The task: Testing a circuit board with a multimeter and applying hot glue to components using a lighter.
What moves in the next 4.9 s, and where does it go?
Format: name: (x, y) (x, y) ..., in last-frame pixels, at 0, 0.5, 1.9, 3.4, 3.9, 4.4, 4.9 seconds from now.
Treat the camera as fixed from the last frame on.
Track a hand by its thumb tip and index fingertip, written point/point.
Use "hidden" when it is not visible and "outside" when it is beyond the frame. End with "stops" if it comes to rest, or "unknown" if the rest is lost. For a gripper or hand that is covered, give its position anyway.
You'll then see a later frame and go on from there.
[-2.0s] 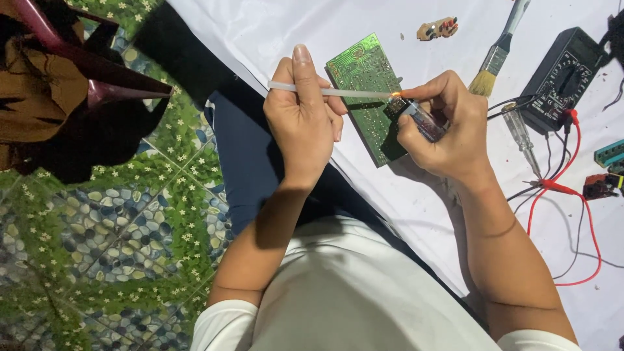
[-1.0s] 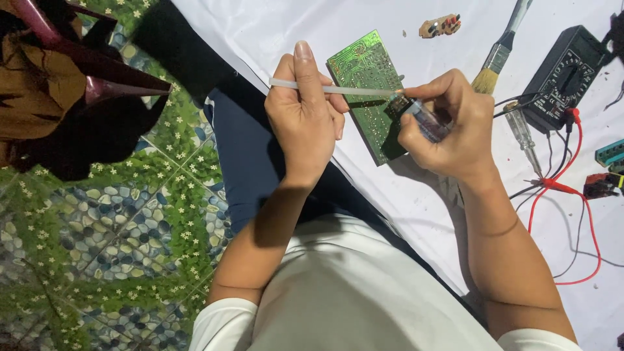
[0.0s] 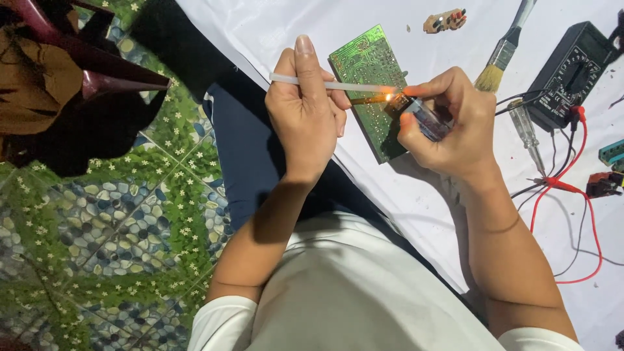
translucent hot glue stick: (333, 85) (333, 85) (509, 54) (458, 68) (453, 79) (455, 74) (455, 72)
clear blue lighter: (427, 118) (431, 115) (432, 84) stops
left hand: (305, 52)/(328, 81) (304, 52)/(328, 82) (432, 143)/(375, 93) (394, 115)/(353, 68) stops
right hand: (406, 116)/(417, 97) (410, 112)/(421, 84) (460, 55)/(470, 46) (419, 61)/(418, 49) (408, 58)/(404, 50) (413, 54)/(406, 51) (413, 54)/(407, 48)

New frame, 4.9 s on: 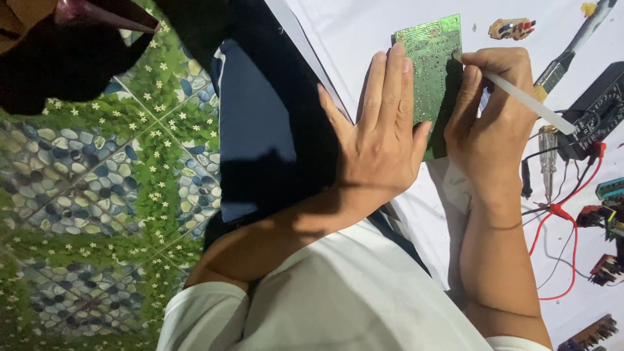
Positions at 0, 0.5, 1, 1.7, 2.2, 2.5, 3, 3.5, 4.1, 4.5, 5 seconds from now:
translucent hot glue stick: (516, 94) (517, 92) (511, 92) (517, 91) (560, 125) (572, 90) (555, 77) (488, 180) (308, 169) (305, 160) (298, 144)
green circuit board: (430, 88) (430, 88) (430, 88) (430, 88) (430, 88) (430, 88) (430, 88) (430, 88) (428, 98) (417, 98) (417, 98)
left hand: (430, 121)/(405, 61) (431, 120)/(405, 60) (430, 120)/(406, 59) (429, 121)/(406, 60) (431, 122)/(403, 62) (434, 125)/(412, 67) (422, 128)/(398, 72) (420, 209)/(404, 192) (309, 154)/(320, 155) (305, 146)/(310, 149) (300, 123)/(304, 133)
right hand: (474, 65)/(471, 58) (475, 64)/(471, 56) (474, 67)/(470, 56) (474, 75)/(470, 63) (517, 110)/(521, 100) (529, 76)/(538, 69) (532, 71)/(517, 74) (475, 116)/(473, 113) (450, 126)/(483, 86) (444, 139)/(458, 107) (470, 107)/(489, 72)

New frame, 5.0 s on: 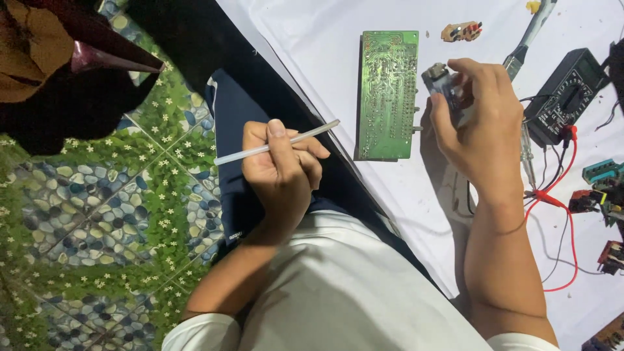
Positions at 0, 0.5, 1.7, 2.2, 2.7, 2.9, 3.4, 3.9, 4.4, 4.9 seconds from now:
translucent hot glue stick: (278, 145) (268, 137) (252, 141) (274, 148) (308, 158) (333, 160) (347, 154) (348, 151) (356, 149) (361, 145)
clear blue lighter: (445, 92) (418, 153) (447, 107) (452, 151) (445, 150) (429, 168) (421, 167) (422, 169) (427, 168) (432, 169)
green circuit board: (387, 95) (377, 95) (398, 85) (400, 96) (392, 92) stops
left hand: (277, 126)/(283, 135) (270, 115)/(275, 127) (243, 118)/(254, 126) (268, 128)/(283, 138) (313, 140)/(317, 146) (339, 139)/(354, 164) (359, 137)/(368, 156) (356, 132)/(365, 150) (365, 131)/(372, 154) (372, 129)/(379, 158)
right hand: (441, 97)/(452, 62) (412, 162)/(409, 132) (383, 140)/(444, 72) (440, 158)/(442, 117) (433, 165)/(439, 132) (419, 170)/(415, 149) (408, 165)/(412, 155) (408, 167)/(404, 155) (408, 163)/(414, 156) (409, 164)/(415, 154)

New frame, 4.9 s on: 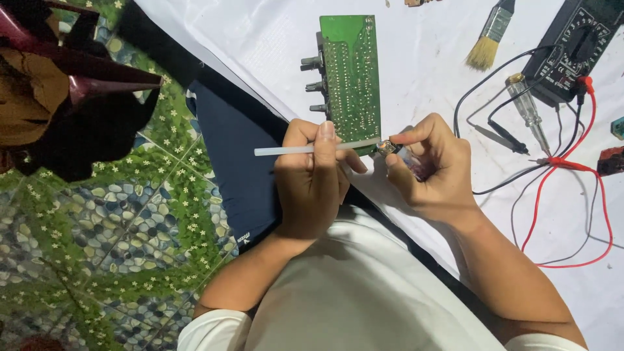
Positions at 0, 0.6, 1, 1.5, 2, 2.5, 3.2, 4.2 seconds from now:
translucent hot glue stick: (318, 148) (319, 147) (317, 147) (318, 146) (317, 147) (315, 147) (377, 171) (476, 133)
clear blue lighter: (408, 159) (408, 157) (406, 156) (406, 155) (405, 156) (428, 118) (429, 73) (429, 73)
left hand: (324, 130)/(343, 157) (323, 127)/(340, 145) (321, 128)/(337, 144) (321, 127)/(337, 142) (320, 127)/(336, 143) (325, 128)/(334, 144) (399, 155)/(396, 137) (375, 161)/(361, 104)
right hand: (389, 154)/(394, 142) (389, 153)/(393, 141) (388, 151)/(393, 140) (387, 151)/(393, 140) (387, 152)/(393, 141) (407, 125)/(436, 74) (397, 162)/(395, 139) (416, 133)/(428, 123)

